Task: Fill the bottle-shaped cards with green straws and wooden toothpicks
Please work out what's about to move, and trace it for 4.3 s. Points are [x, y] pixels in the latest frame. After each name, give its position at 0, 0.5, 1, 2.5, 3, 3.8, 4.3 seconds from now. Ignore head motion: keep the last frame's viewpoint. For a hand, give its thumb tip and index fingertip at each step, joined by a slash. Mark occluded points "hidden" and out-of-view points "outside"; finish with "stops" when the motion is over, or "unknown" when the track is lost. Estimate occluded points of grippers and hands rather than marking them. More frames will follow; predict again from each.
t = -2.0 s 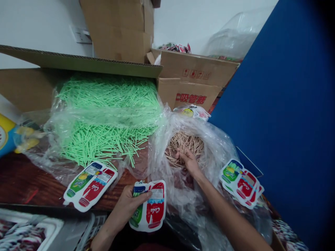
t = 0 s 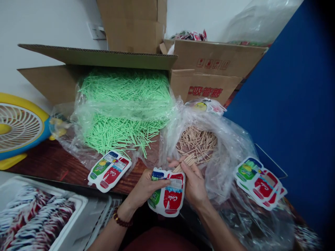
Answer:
bottle-shaped green and red cola card: [167, 192] [166, 187] [164, 182] [167, 181] [168, 186] [167, 192] [166, 192]
bunch of wooden toothpicks: [184, 164] [174, 168] [171, 174] [174, 176] [176, 179] [174, 183] [173, 184]
left hand: [171, 183]/[171, 181] [169, 177]/[169, 176] [167, 175]/[165, 176] [171, 178]/[169, 178] [172, 181]/[170, 180] [173, 183]/[170, 183] [170, 182]/[168, 184]
right hand: [182, 163]/[181, 161] [178, 161]/[171, 155] [170, 178]/[168, 167] [176, 173]/[177, 173] [174, 170]/[173, 173] [174, 175]/[172, 177] [174, 176]/[170, 176]

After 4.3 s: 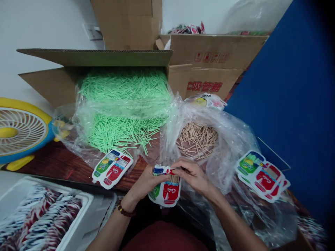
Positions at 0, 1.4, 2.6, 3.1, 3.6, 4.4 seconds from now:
bottle-shaped green and red cola card: [165, 186] [166, 184] [259, 175] [245, 166] stops
left hand: [170, 177]/[168, 179] [170, 175]/[169, 176] [169, 169]/[170, 166] [113, 157]/[115, 156] [107, 158]/[105, 156] [106, 158]/[106, 157]
right hand: [174, 171]/[170, 171] [177, 166]/[178, 171] [271, 169]/[280, 170] [230, 154]/[234, 145] [145, 141]/[145, 141] [146, 137]/[146, 138]

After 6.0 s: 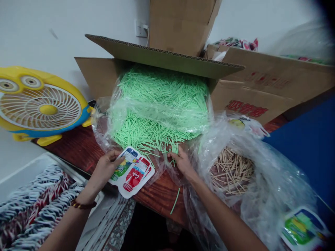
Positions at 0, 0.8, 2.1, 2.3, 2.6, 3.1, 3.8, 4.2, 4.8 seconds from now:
bottle-shaped green and red cola card: [129, 171] [128, 171] [159, 218] [165, 219] [176, 232] [184, 237] [176, 241] [177, 244] [180, 235]
bunch of green straws: [174, 149] [175, 156] [183, 160] [187, 161] [191, 165] [195, 172] [191, 174] [191, 178] [196, 184]
left hand: [127, 158]/[124, 157] [127, 159]/[123, 159] [155, 191]/[151, 194] [162, 193]/[158, 193] [173, 206]/[170, 210] [185, 205]/[178, 213] [173, 203]/[162, 213] [175, 205]/[164, 218] [174, 199]/[168, 212]
right hand: [172, 152]/[171, 149] [173, 157]/[172, 156] [183, 152]/[182, 154] [189, 152]/[189, 153] [194, 155]/[196, 156] [197, 158]/[198, 161] [195, 162]/[196, 163] [195, 164]/[195, 167] [203, 174]/[196, 174]

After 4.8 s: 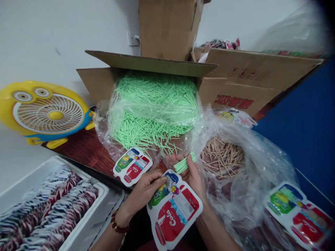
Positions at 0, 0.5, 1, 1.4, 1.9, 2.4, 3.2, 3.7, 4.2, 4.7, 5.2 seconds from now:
bottle-shaped green and red cola card: [173, 207] [174, 206] [173, 200] [173, 198] [178, 176] [180, 178] [182, 181] [189, 190] [196, 195] [189, 190] [186, 188]
bunch of green straws: [184, 164] [184, 166] [178, 168] [169, 179] [171, 171] [173, 171] [176, 173] hidden hidden hidden hidden
left hand: [166, 178]/[162, 189] [167, 178]/[166, 187] [168, 176]/[168, 179] [167, 173]/[168, 175] [168, 169]/[172, 172] [176, 177]/[176, 169] [183, 176]/[182, 171] [195, 185]/[188, 175] [198, 186]/[196, 189] [193, 180]/[189, 185] [190, 179]/[187, 182]
right hand: [188, 154]/[184, 156] [189, 159]/[184, 159] [178, 166]/[176, 157] [177, 181]/[171, 159] [184, 172]/[184, 177] [186, 168]/[185, 173] [190, 173]/[192, 179] [195, 177]/[194, 182] [202, 182]/[207, 190] [216, 143]/[217, 143] [221, 145]/[219, 148]

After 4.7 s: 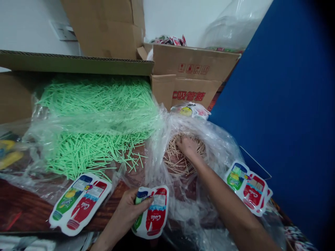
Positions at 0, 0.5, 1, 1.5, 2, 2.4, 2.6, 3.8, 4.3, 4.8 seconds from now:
bottle-shaped green and red cola card: [150, 211] [145, 212] [146, 217] [147, 222] [147, 223] [149, 225] [153, 229] [155, 234] [156, 236] [157, 241]
bunch of wooden toothpicks: hidden hidden [188, 147] [182, 161] [179, 166] [180, 171] [183, 179] [185, 192] [185, 184] [175, 190]
left hand: [153, 198]/[150, 204] [148, 199]/[148, 202] [149, 202]/[148, 205] [149, 207]/[150, 208] [151, 208]/[149, 210] [152, 212]/[149, 216] [155, 216]/[154, 218] [157, 219]/[157, 222] [159, 221]/[158, 223] [158, 225]/[158, 226]
right hand: [179, 142]/[181, 141] [183, 143]/[182, 146] [184, 147]/[183, 149] [181, 160]/[179, 161] [177, 165]/[175, 168] [179, 171]/[175, 170] [180, 180]/[175, 180] [184, 192]/[175, 191] [188, 181]/[183, 181] [174, 186]/[173, 179]

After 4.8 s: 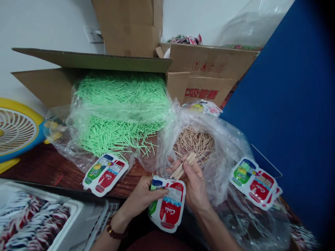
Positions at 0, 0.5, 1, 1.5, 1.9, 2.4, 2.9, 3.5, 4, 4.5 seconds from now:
bottle-shaped green and red cola card: [167, 203] [166, 203] [167, 202] [167, 202] [164, 192] [162, 181] [166, 175] [168, 173] [173, 167] [232, 171]
bunch of wooden toothpicks: [184, 166] [181, 166] [185, 170] [187, 171] [176, 173] [170, 173] [174, 167] [176, 166] [184, 165] hidden
left hand: [168, 192]/[168, 194] [169, 192]/[167, 195] [168, 191]/[168, 190] [168, 192]/[168, 192] [168, 183]/[169, 183] [163, 175]/[161, 177] [166, 168]/[160, 167] [168, 166]/[162, 164] [171, 166]/[163, 169] [179, 171]/[178, 166]
right hand: [184, 162]/[183, 159] [181, 163]/[181, 160] [184, 167]/[185, 164] [184, 169]/[185, 165] [177, 168]/[174, 159] [175, 173]/[175, 174] [173, 169]/[174, 163] [173, 171]/[175, 167] [179, 169]/[181, 169] [243, 171]/[243, 169]

